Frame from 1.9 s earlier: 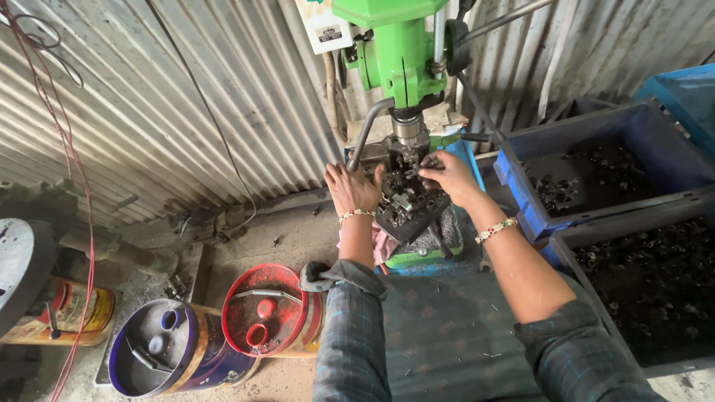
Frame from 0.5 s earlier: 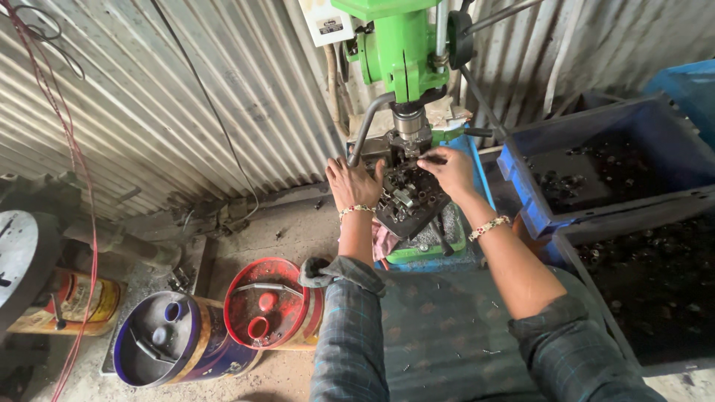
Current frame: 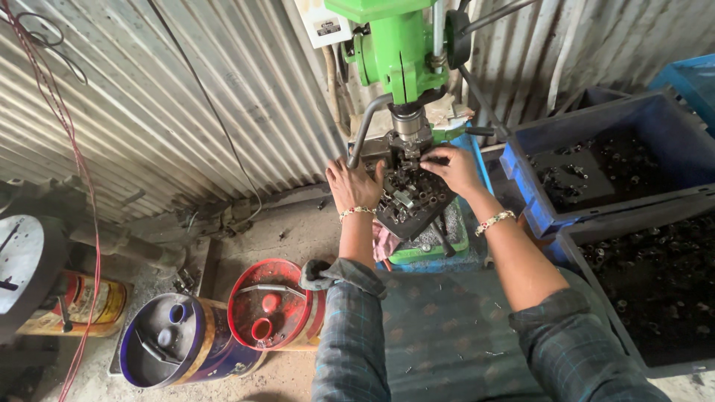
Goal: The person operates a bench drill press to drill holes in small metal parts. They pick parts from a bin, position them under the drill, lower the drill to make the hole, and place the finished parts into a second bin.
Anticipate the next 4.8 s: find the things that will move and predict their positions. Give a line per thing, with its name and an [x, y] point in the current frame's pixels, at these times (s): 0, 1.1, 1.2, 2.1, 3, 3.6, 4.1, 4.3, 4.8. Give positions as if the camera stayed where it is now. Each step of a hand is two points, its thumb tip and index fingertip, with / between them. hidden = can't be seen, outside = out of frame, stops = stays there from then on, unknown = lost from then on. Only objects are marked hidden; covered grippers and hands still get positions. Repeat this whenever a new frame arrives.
drill press feed handle: [497, 16] [502, 13] [503, 17] [507, 49] [507, 57] [505, 57] [505, 62] [503, 63] [498, 15]
metal jig clamp lever: [398, 198] [402, 180] stops
left hand: [381, 161]/[349, 148] [384, 151]/[365, 141] [385, 151]/[366, 141] [386, 149]/[368, 138] [388, 148]/[369, 138] [386, 147]/[367, 137] [387, 147]/[368, 137] [387, 147]/[368, 137] [374, 152]/[340, 140]
right hand: [418, 164]/[420, 157] outside unknown

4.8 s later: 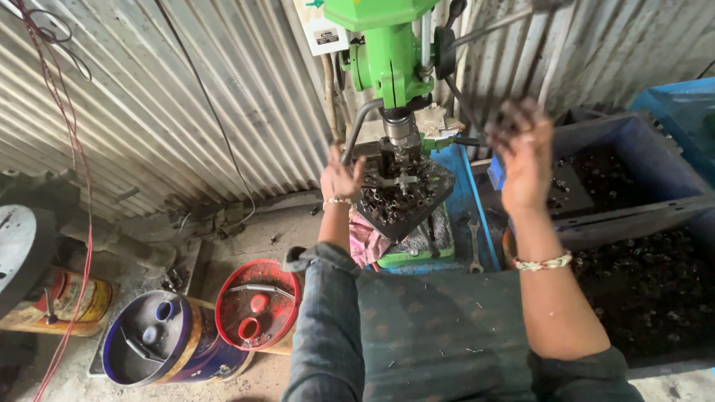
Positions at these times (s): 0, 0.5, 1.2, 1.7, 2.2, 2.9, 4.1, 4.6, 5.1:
drill press feed handle: [489, 27] [489, 27] [489, 27] [489, 27] [489, 27] [489, 27] hidden [495, 59] [504, 64]
metal jig clamp lever: [391, 182] [383, 209] [382, 211] [383, 213] [385, 211] [387, 208] [391, 183] stops
small dark metal part: hidden hidden hidden [418, 196] [421, 177] [409, 169] [403, 170] stops
left hand: [365, 156]/[334, 144] [373, 165]/[336, 164] [376, 165]/[345, 171] [375, 167]/[345, 172] [376, 167]/[347, 171] [376, 167]/[348, 172] [367, 153]/[358, 141] stops
right hand: [519, 138]/[514, 119] [416, 169]/[413, 156] [505, 176]/[516, 163] [414, 205]/[416, 193] [420, 174]/[418, 165] [402, 172]/[413, 159] unknown

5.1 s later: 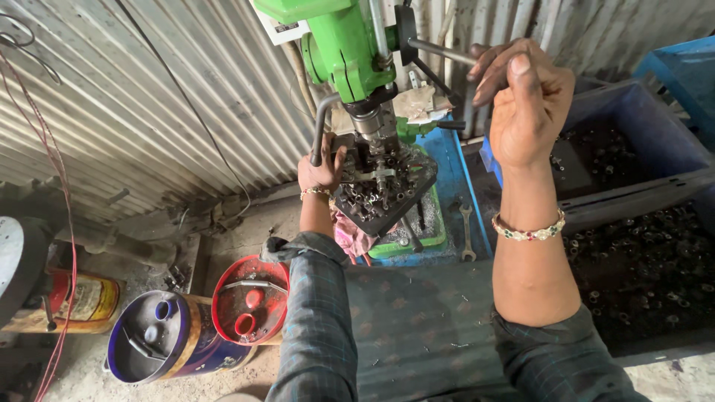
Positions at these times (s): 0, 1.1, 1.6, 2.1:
right hand: [526, 60]/[488, 92] [522, 83]/[487, 114] [521, 90]/[487, 121] [518, 94]/[486, 125]

